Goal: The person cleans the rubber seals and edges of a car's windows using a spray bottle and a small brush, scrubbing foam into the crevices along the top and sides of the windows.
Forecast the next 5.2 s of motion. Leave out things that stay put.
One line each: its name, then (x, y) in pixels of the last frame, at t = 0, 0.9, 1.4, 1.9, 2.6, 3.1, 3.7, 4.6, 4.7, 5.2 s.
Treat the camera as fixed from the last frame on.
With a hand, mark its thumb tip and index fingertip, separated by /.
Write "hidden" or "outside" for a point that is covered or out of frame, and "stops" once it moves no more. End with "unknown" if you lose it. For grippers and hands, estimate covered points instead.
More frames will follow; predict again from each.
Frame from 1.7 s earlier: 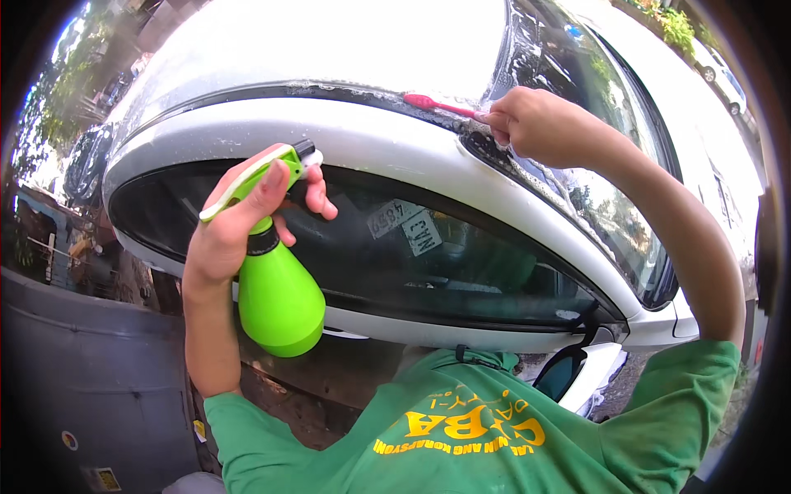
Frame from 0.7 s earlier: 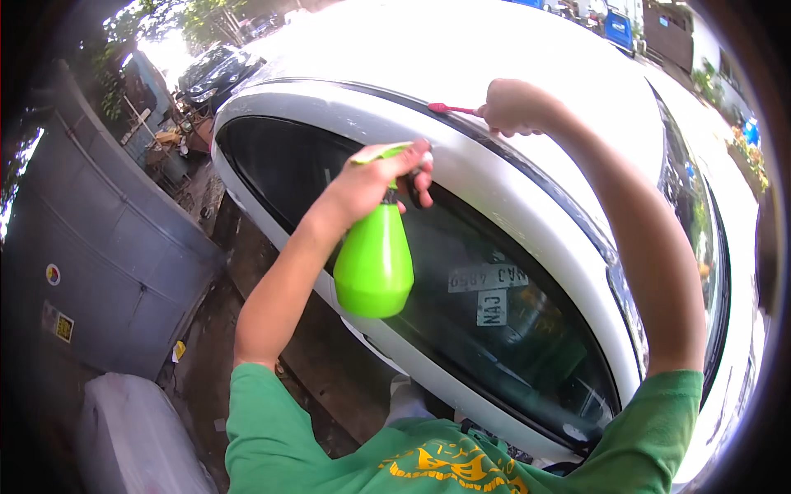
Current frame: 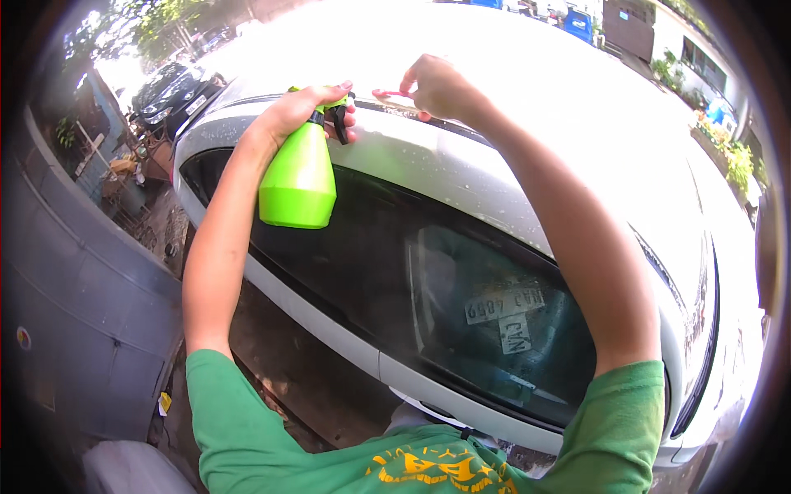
green spray bottle: (300, 170) (637, 250) (644, 386) (634, 437) (645, 442) (531, 489) (276, 480) (150, 230) (147, 200) (201, 118)
pink toothbrush: (398, 95) (681, 355) (669, 410) (658, 436) (663, 419) (666, 286) (430, 78) (231, 99) (227, 102) (202, 112)
left hand: (353, 82)/(351, 107) (696, 148)/(672, 167) (706, 309)/(677, 299) (658, 417)/(633, 407) (646, 437)/(645, 431) (571, 451)/(570, 442) (268, 449)/(282, 442) (155, 203)/(164, 208) (154, 171)/(163, 177) (201, 92)/(207, 103)
right hand: (421, 98)/(413, 99) (692, 364)/(694, 370) (676, 418)/(676, 424) (662, 440)/(660, 444) (670, 421)/(668, 427) (685, 306)/(680, 295) (450, 68)/(445, 71) (232, 92)/(237, 92) (227, 94)/(231, 93) (190, 120)/(198, 116)

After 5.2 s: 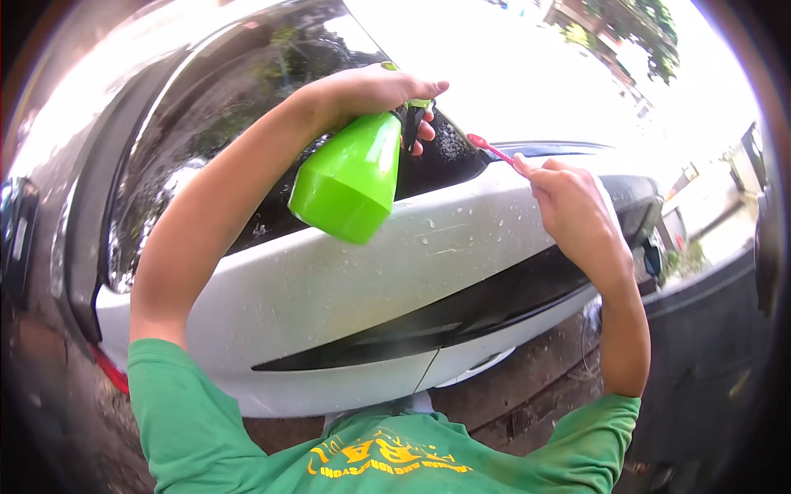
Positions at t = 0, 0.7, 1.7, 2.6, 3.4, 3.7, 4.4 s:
green spray bottle: (356, 170) (366, 162) (331, 152) (304, 115) (281, 110) (256, 113) (188, 144)
pink toothbrush: (498, 153) (487, 154) (471, 141) (412, 77) (366, 22) (405, 69) (373, 22)
left hand: (451, 90)/(427, 122) (458, 85)/(439, 122) (406, 62)/(396, 98) (342, 25)/(345, 56) (305, 17)/(312, 49) (283, 24)/(291, 53) (215, 42)/(225, 76)
right hand: (544, 182)/(523, 167) (526, 185)/(508, 159) (510, 158)/(495, 146) (444, 93)/(425, 82) (370, 23)/(372, 23) (428, 81)/(417, 77) (376, 19)/(380, 18)

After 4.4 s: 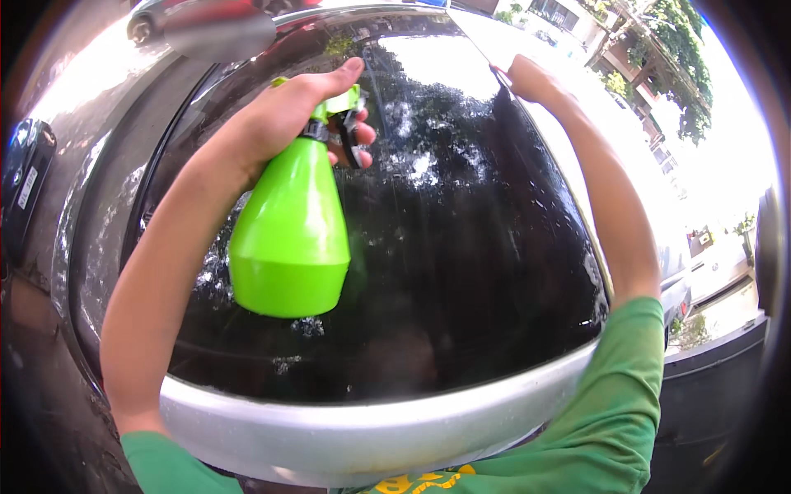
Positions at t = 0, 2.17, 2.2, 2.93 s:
green spray bottle: (294, 220) outside outside outside
pink toothbrush: (503, 78) (613, 315) (618, 320) (614, 302)
left hand: (371, 59)/(363, 118) (367, 488)/(367, 430) outside/(359, 441) outside
right hand: (508, 77)/(510, 75) (626, 329)/(618, 320) (632, 342)/(625, 335) (636, 309)/(628, 300)

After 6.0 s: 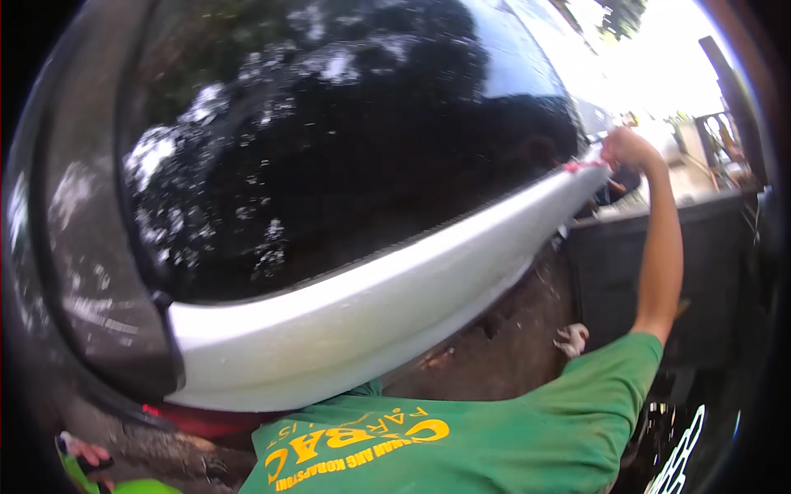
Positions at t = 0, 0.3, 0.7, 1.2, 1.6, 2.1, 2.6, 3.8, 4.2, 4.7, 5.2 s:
green spray bottle: (124, 487) outside (158, 473) (91, 394) (53, 383) (27, 215) (57, 95) outside outside outside outside
pink toothbrush: (590, 164) (440, 251) (141, 445) (61, 365) (17, 235) hidden hidden outside outside outside outside
right hand: (608, 162)/(609, 164) (474, 228)/(472, 232) (145, 446)/(141, 437) (75, 377)/(64, 358) (19, 242)/(22, 236) unknown

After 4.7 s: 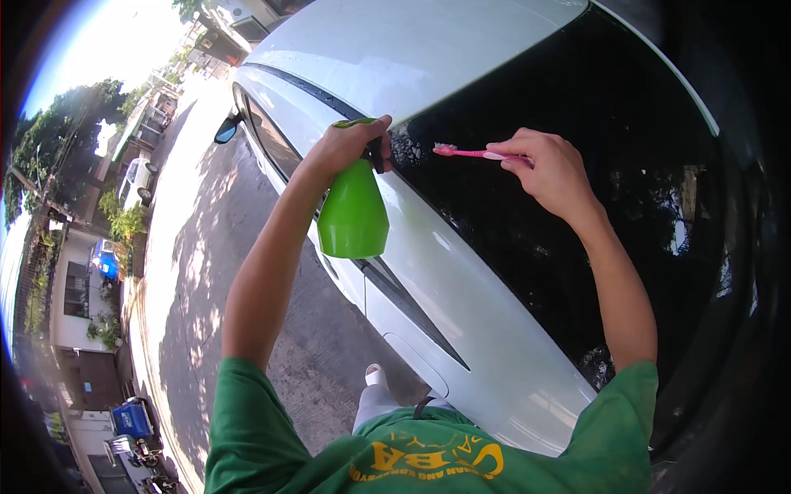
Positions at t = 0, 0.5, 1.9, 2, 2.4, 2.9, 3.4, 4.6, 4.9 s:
green spray bottle: (353, 204) (347, 223) (352, 232) (343, 239) (319, 245) (333, 251) (355, 269) (510, 393) (513, 405)
pink toothbrush: (480, 153) (425, 115) (418, 119) (448, 102) (418, 152) (411, 175) (406, 176) (614, 419) (633, 428)
left hand: (386, 118)/(385, 149) (376, 126)/(380, 156) (368, 132)/(377, 159) (361, 134)/(370, 164) (355, 150)/(353, 179) (385, 173)/(377, 196) (403, 189)/(393, 211) (551, 378)/(541, 376) (557, 396)/(548, 392)
right hand: (506, 157)/(495, 147) (456, 97)/(461, 96) (450, 100)/(458, 101) (461, 92)/(469, 94) (449, 144)/(438, 143) (447, 213)/(437, 186) (439, 226)/(430, 199) (633, 435)/(626, 418) (649, 441)/(646, 429)

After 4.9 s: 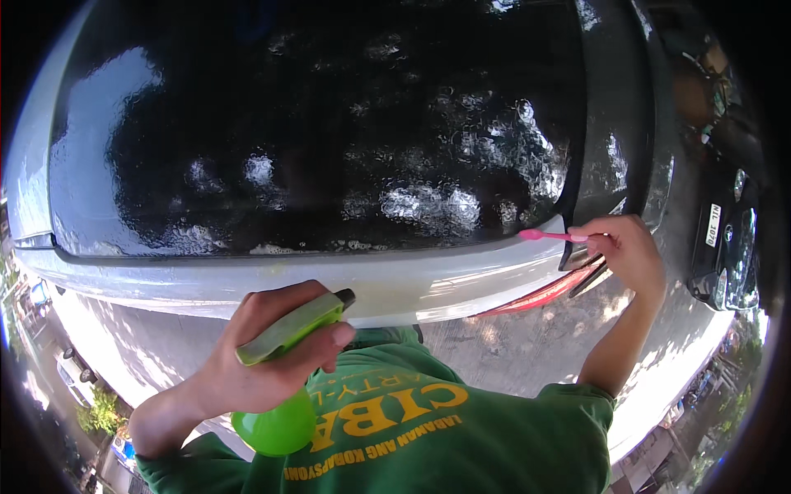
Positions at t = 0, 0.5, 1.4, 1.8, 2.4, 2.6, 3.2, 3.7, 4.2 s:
green spray bottle: (277, 408) (136, 411) (70, 294) (71, 322) (101, 328) (107, 296) (87, 297) (61, 277) (46, 284)
pink toothbrush: (556, 236) (464, 211) (103, 13) hidden (76, 128) (75, 163) (75, 144) (45, 197) (44, 205)
left hand: (346, 339)/(338, 331) (87, 314)/(112, 319) (30, 201)/(47, 211) (31, 239)/(48, 249) (46, 258)/(64, 264) (49, 243)/(68, 248) (40, 269)/(54, 264) (23, 251)/(37, 249) (17, 255)/(29, 253)
right hand: (593, 242)/(577, 230) (522, 196)/(482, 185) unknown

